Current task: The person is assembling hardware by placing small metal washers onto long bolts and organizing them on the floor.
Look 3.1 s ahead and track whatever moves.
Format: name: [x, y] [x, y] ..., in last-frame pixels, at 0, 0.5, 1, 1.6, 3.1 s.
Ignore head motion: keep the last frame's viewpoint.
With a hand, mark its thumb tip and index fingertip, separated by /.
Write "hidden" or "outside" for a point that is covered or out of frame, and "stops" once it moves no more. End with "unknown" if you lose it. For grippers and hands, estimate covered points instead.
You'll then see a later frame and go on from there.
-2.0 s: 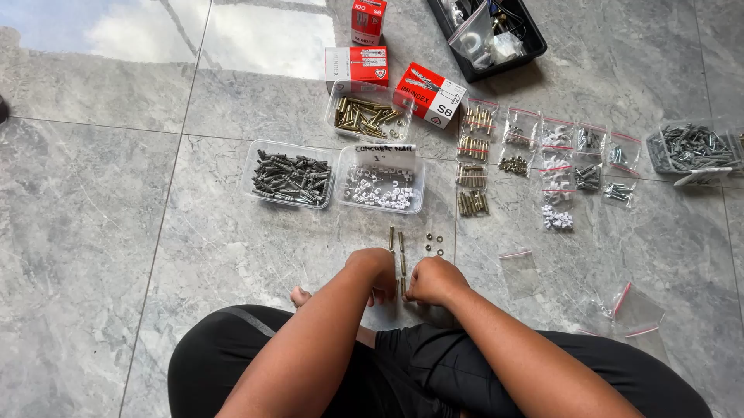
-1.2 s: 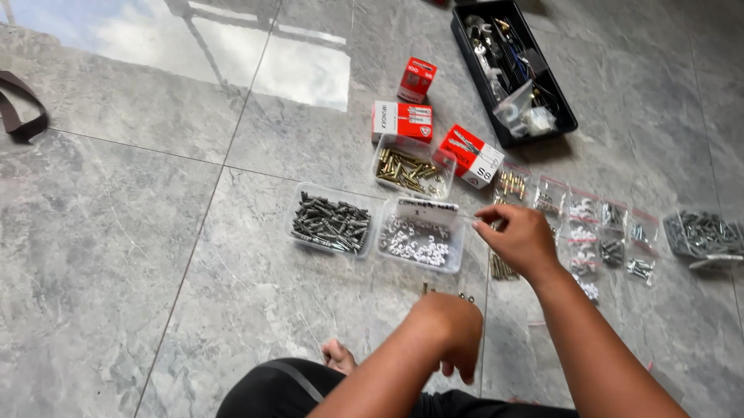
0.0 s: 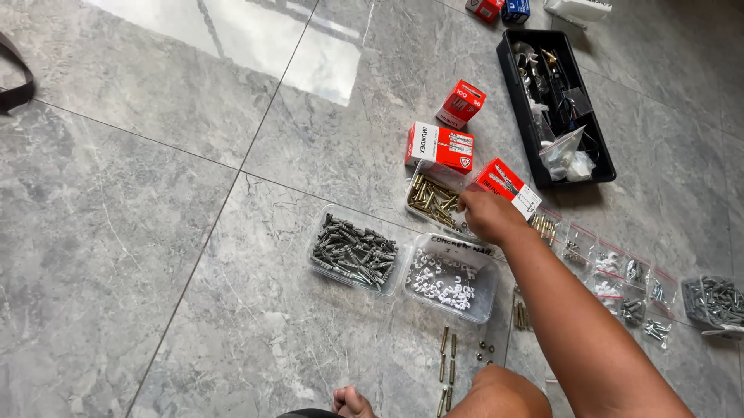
left hand: [346, 393]/[330, 388] [350, 390]/[334, 383] outside outside outside/[487, 414]
right hand: [473, 208]/[464, 213] [460, 220]/[457, 217] [514, 264]/[514, 261] [485, 376]/[488, 376] [481, 405]/[489, 404]

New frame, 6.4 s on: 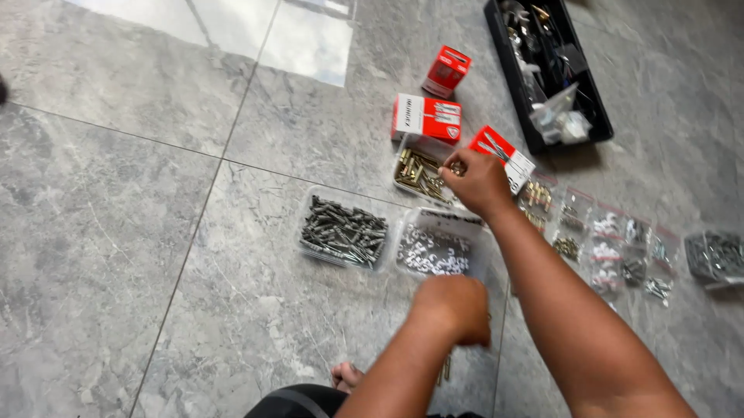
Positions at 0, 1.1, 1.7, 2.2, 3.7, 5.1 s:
left hand: [485, 345]/[469, 336] [448, 399]/[434, 391] [443, 385]/[425, 364] [441, 386]/[424, 363] [433, 375]/[424, 375] [419, 360]/[416, 349]
right hand: [443, 175]/[447, 171] [454, 403]/[459, 405] [446, 399]/[453, 402] [459, 399]/[463, 397] [444, 408]/[441, 401] [463, 370]/[461, 370]

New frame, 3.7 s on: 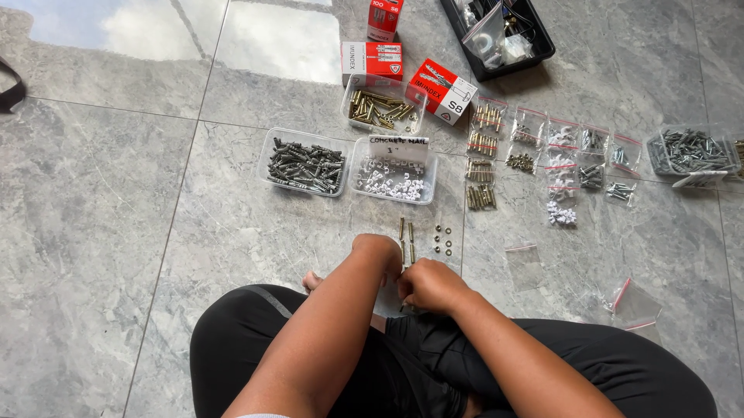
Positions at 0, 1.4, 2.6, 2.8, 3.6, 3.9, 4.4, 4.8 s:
left hand: [394, 278]/[389, 281] [388, 272]/[388, 267] [382, 286]/[382, 281] [382, 289]/[383, 285] [392, 308]/[388, 297] [396, 302]/[393, 296] [428, 297]/[410, 285] [383, 337]/[380, 328]
right hand: [406, 303]/[403, 299] [417, 266]/[416, 267] [418, 257]/[416, 260] [419, 257]/[417, 261] [419, 255]/[417, 259] [417, 256]/[416, 259] [420, 166]/[421, 169] [397, 103]/[393, 99]

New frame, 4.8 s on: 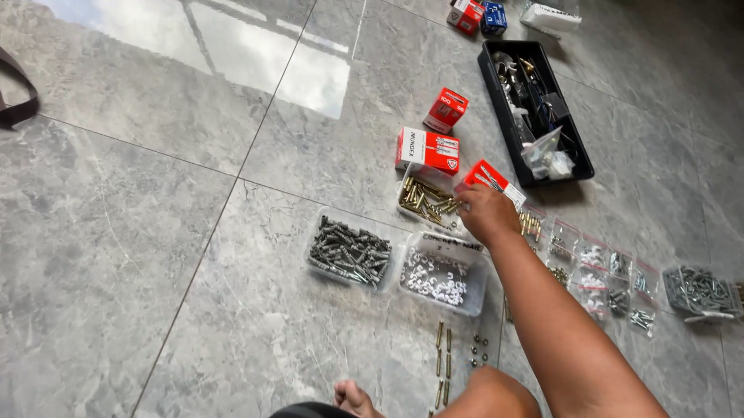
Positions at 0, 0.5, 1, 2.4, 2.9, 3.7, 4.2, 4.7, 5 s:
left hand: outside/[380, 416] [367, 395]/[361, 380] [355, 392]/[351, 378] [481, 370]/[464, 365] [474, 356]/[467, 349] [469, 362]/[459, 353] stops
right hand: [461, 201]/[456, 194] [450, 196]/[445, 188] [472, 175]/[470, 171] [460, 201]/[463, 204] [480, 372]/[483, 372] [511, 360]/[500, 363] [495, 362]/[487, 365] [501, 378]/[486, 383] [494, 380]/[486, 383]

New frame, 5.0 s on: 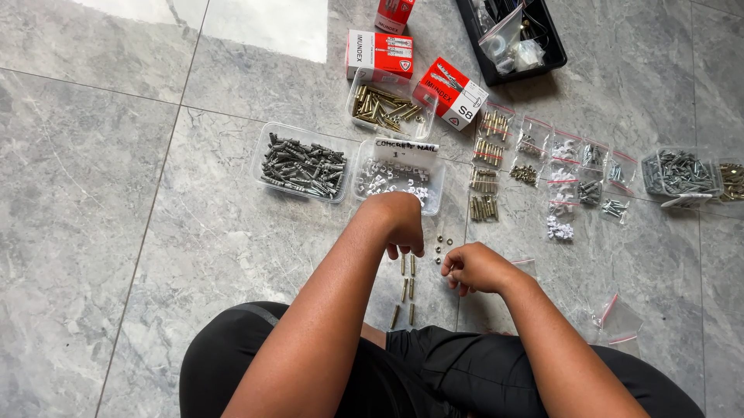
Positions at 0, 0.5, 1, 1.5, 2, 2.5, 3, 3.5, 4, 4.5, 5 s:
small metal washer nut: [445, 274] [438, 283] hidden hidden hidden hidden hidden hidden [431, 268] stops
left hand: [419, 256]/[413, 247] [420, 255]/[415, 248] [421, 257]/[417, 248] [427, 261]/[421, 257] [433, 262]/[422, 258] [366, 306]/[365, 295] [333, 304]/[321, 301] [444, 275]/[432, 270] [451, 195]/[425, 210] [448, 160]/[420, 173] [221, 185]/[218, 192]
right hand: [456, 278]/[449, 281] [442, 286]/[440, 282] [442, 280]/[442, 277] [444, 168]/[446, 164] [416, 113]/[411, 117] [407, 111]/[410, 107] [400, 104]/[407, 100] [413, 97]/[416, 97] [438, 233]/[444, 230] [423, 230]/[422, 235] [422, 233]/[424, 238]

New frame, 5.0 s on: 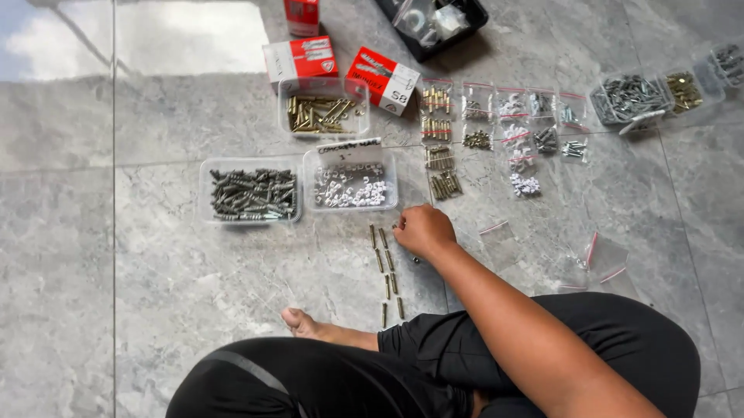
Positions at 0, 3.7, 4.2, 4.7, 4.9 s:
brass bolt: hidden hidden [380, 234] [351, 241] [351, 241]
right hand: [399, 231]/[403, 235] [392, 245]/[392, 234] [394, 234]/[398, 233] [458, 157]/[455, 164] [456, 132]/[455, 139]

